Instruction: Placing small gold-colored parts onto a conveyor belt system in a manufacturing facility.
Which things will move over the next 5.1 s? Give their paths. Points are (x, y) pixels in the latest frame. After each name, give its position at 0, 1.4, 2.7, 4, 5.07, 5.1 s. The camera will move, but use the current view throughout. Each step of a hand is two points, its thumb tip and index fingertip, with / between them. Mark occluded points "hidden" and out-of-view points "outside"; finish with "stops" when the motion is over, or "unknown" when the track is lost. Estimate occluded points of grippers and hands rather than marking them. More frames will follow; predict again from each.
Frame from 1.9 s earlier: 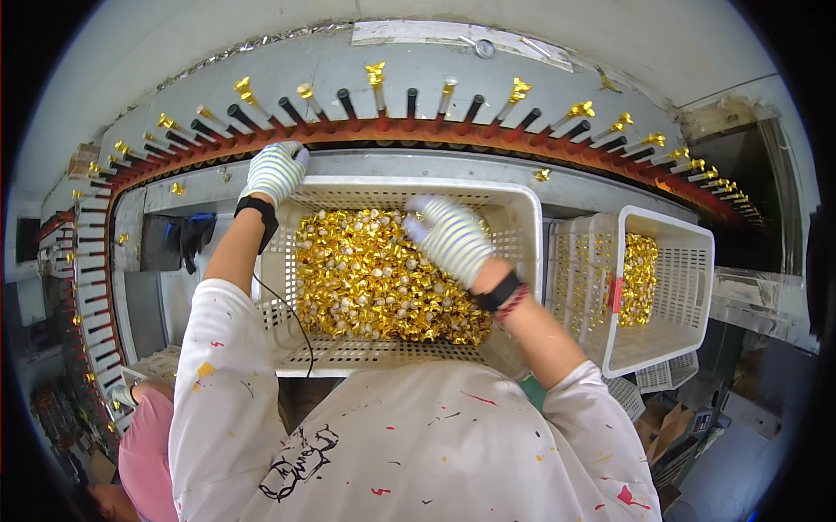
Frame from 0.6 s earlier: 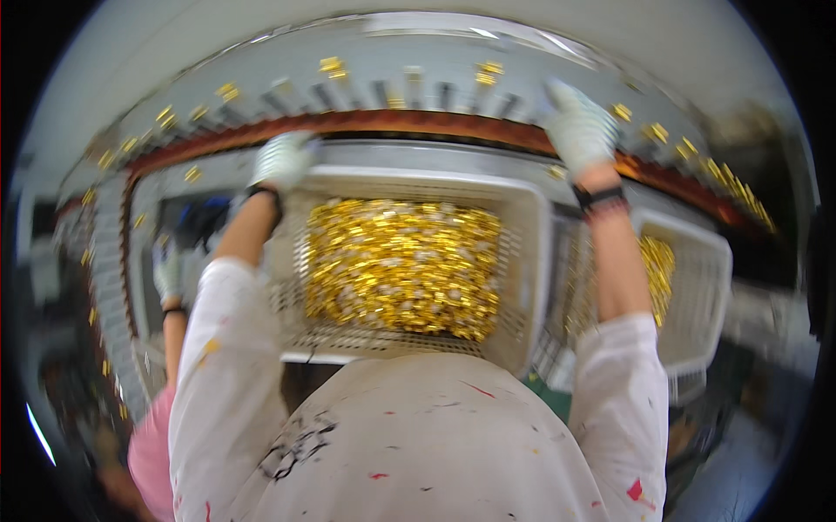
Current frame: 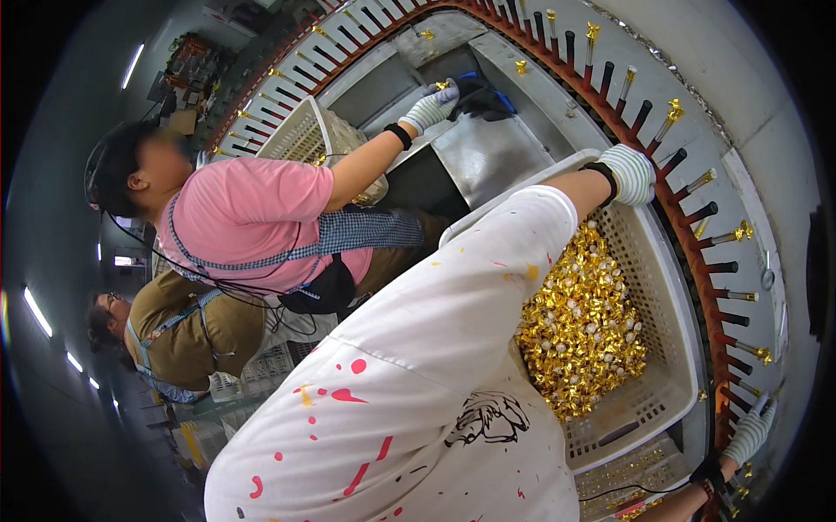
left hand: (647, 192)/(641, 185) (665, 274)/(659, 268) (688, 322)/(683, 313) (688, 323)/(684, 313) (686, 333)/(683, 327) (687, 335)/(684, 329)
right hand: (766, 392)/(770, 394) (723, 390)/(721, 397) (735, 408)/(738, 410) (727, 406)/(729, 407) (717, 412)/(723, 411) (713, 418)/(719, 416)

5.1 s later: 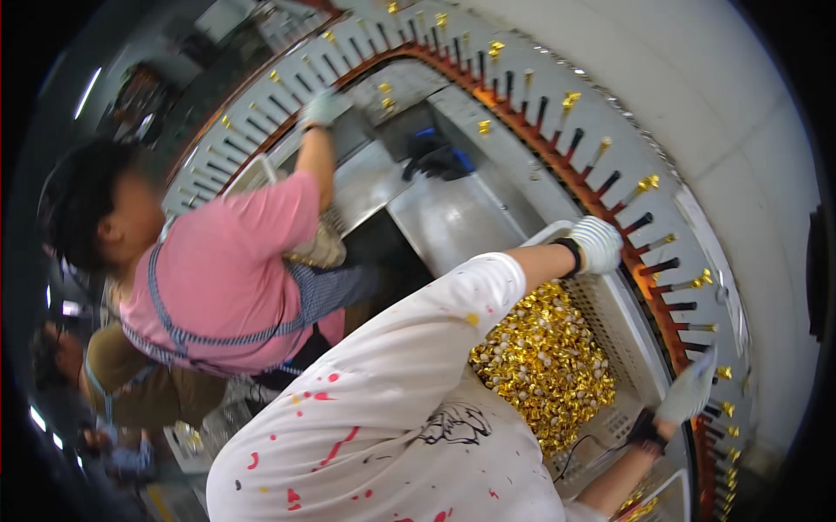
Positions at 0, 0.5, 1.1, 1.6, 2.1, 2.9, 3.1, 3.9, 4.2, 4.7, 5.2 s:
left hand: (608, 256)/(603, 252) (616, 263)/(609, 257) (621, 257)/(614, 247) (622, 260)/(616, 251) (618, 254)/(612, 246) (618, 256)/(614, 244) (625, 260)/(617, 250) (638, 271)/(632, 265) (647, 282)/(642, 273) (654, 303)/(648, 290) (667, 338)/(662, 320)
right hand: (696, 351)/(707, 345) (724, 384)/(732, 383) (628, 387)/(632, 387) (717, 379)/(717, 381) (723, 420)/(738, 428) (730, 421)/(731, 425) (721, 425)/(719, 425) (577, 494)/(600, 496) (571, 491)/(591, 496) (571, 495)/(590, 502) (574, 505)/(592, 510)

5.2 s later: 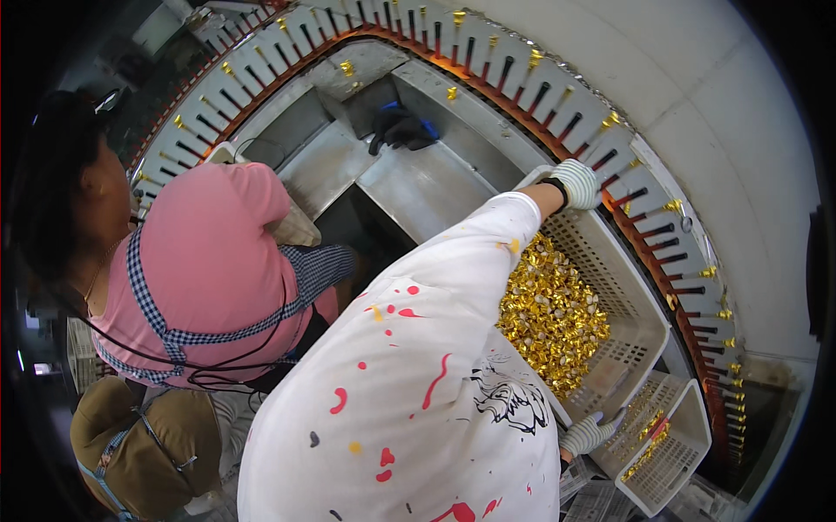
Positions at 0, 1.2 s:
left hand: (598, 195)/(587, 188) (666, 275)/(664, 272)
right hand: (603, 412)/(626, 409) (598, 417)/(608, 410)

